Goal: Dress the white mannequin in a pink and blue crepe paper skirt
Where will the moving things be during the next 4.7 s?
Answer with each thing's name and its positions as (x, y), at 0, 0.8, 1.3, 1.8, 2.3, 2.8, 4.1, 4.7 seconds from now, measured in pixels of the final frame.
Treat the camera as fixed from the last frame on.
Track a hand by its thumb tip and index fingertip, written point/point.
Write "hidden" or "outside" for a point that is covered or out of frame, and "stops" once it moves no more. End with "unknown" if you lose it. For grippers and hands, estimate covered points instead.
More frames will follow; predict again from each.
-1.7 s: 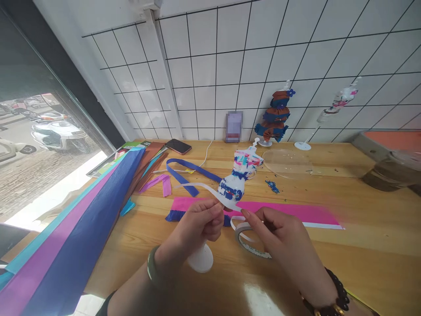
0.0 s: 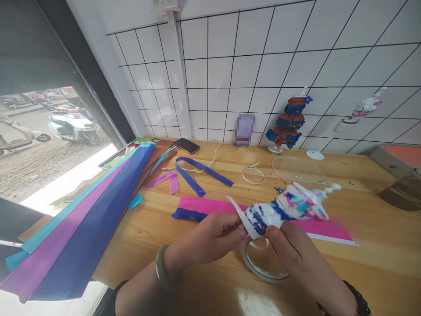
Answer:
small white mannequin on a stand: (264, 217) (263, 214) (260, 218) (252, 208) (241, 201) (237, 197) (232, 192) (244, 206)
roll of white double-sided tape: (266, 260) (266, 260) (266, 260) (266, 260) (256, 262) (251, 262) (246, 271) (225, 280)
left hand: (252, 232)/(257, 241) (250, 252)/(264, 255) (250, 225)/(247, 210) (238, 209)/(236, 222) (230, 208)/(226, 225) (225, 201)/(223, 216) (231, 209)/(232, 197) (247, 234)/(237, 205)
right hand: (259, 224)/(267, 245) (261, 209)/(279, 243) (259, 212)/(268, 246) (251, 224)/(251, 242) (250, 228)/(248, 240) (254, 240)/(248, 247) (245, 244)/(238, 245) (239, 245)/(232, 248)

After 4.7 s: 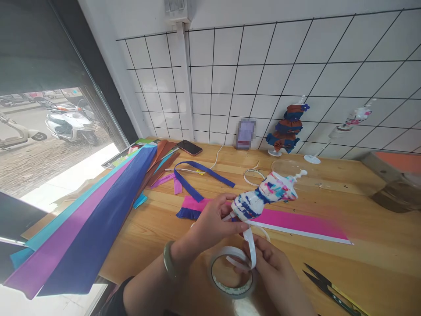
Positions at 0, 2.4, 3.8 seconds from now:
small white mannequin on a stand: (249, 205) (253, 211) (255, 213)
black and yellow thread snips: (334, 291) (295, 258) (283, 248)
left hand: (252, 230)/(242, 204) (256, 242)/(249, 211) (255, 250)/(254, 219)
right hand: (244, 241)/(237, 244) (300, 270)/(287, 259) (277, 256)/(263, 234)

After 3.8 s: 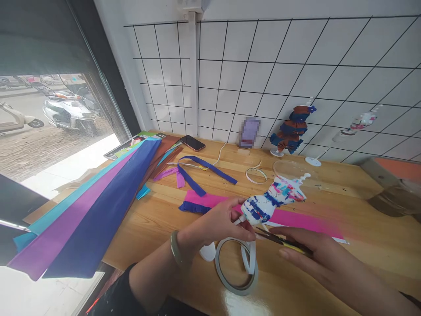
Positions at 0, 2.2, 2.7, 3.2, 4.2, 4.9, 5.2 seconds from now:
small white mannequin on a stand: (259, 208) (244, 190) (244, 193) (252, 199) (238, 187) (200, 160) (185, 155)
roll of white double-sided tape: (236, 265) hidden hidden (390, 269) stops
black and yellow thread snips: (285, 242) hidden hidden hidden (341, 278) stops
left hand: (259, 243)/(257, 214) (252, 210)/(239, 202) (251, 215)/(238, 210) (257, 221)/(252, 214) (240, 203)/(232, 209) (210, 177)/(202, 181) (195, 175)/(188, 178)

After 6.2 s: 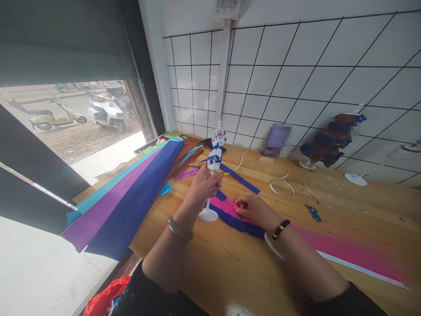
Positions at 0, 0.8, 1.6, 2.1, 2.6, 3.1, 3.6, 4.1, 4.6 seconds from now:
small white mannequin on a stand: (214, 160) (221, 165) (237, 175) (241, 179) (235, 171) (239, 173) (240, 172) (242, 172) (246, 173)
pink crepe paper strip with blue ruffle: (296, 235) (285, 233) (281, 215) (277, 226) (268, 218) (273, 221) (265, 215) stops
left hand: (227, 173)/(219, 171) (230, 175)/(225, 177) (246, 201)/(240, 179) (248, 209)/(240, 176) (240, 183)/(238, 172) (233, 177)/(230, 167) (232, 175)/(239, 174) (235, 177)/(232, 191) (238, 180)/(243, 188)
right hand: (236, 210)/(235, 212) (281, 219)/(271, 204) (277, 202)/(266, 191) (247, 202)/(247, 209) (249, 194)/(253, 207) (252, 185)/(249, 196) (250, 188)/(246, 196) (248, 188)/(245, 192) (248, 186)/(248, 195)

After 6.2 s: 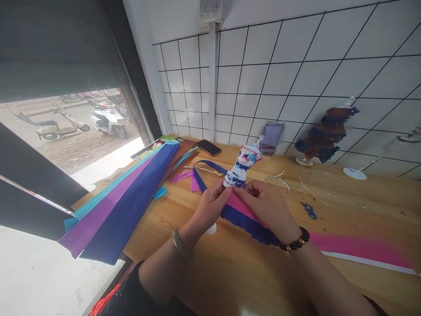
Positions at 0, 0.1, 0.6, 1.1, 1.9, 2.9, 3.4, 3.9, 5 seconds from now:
small white mannequin on a stand: (236, 177) (235, 177) (231, 175) (232, 175) (230, 173) (229, 172) (228, 171) (230, 172) (231, 174)
left hand: (233, 187)/(239, 181) (232, 187)/(238, 179) (228, 185)/(224, 169) (228, 187)/(225, 169) (226, 185)/(226, 170) (221, 180)/(229, 176) (224, 182)/(224, 171) (230, 188)/(226, 170) (231, 188)/(224, 170)
right hand: (234, 187)/(247, 201) (234, 187)/(245, 200) (234, 191)/(232, 196) stops

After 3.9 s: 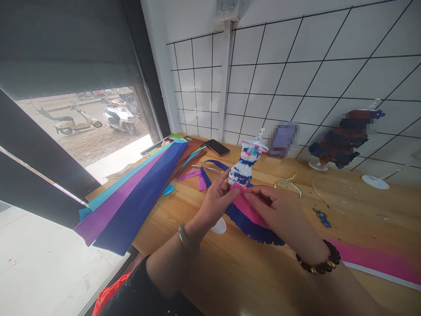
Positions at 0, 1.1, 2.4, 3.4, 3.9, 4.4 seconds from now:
pink crepe paper strip with blue ruffle: (252, 215) (253, 214) (257, 212) (254, 203) (254, 209) (254, 212)
left hand: (241, 189)/(236, 171) (241, 189)/(234, 171) (239, 190)/(237, 172) (247, 203)/(238, 172) (246, 198)/(240, 174) (239, 189)/(242, 182)
right hand: (247, 193)/(241, 196) (249, 193)/(244, 196) (243, 190)/(255, 200) (245, 203)/(245, 188) (250, 201)/(247, 190) (253, 195)/(255, 204)

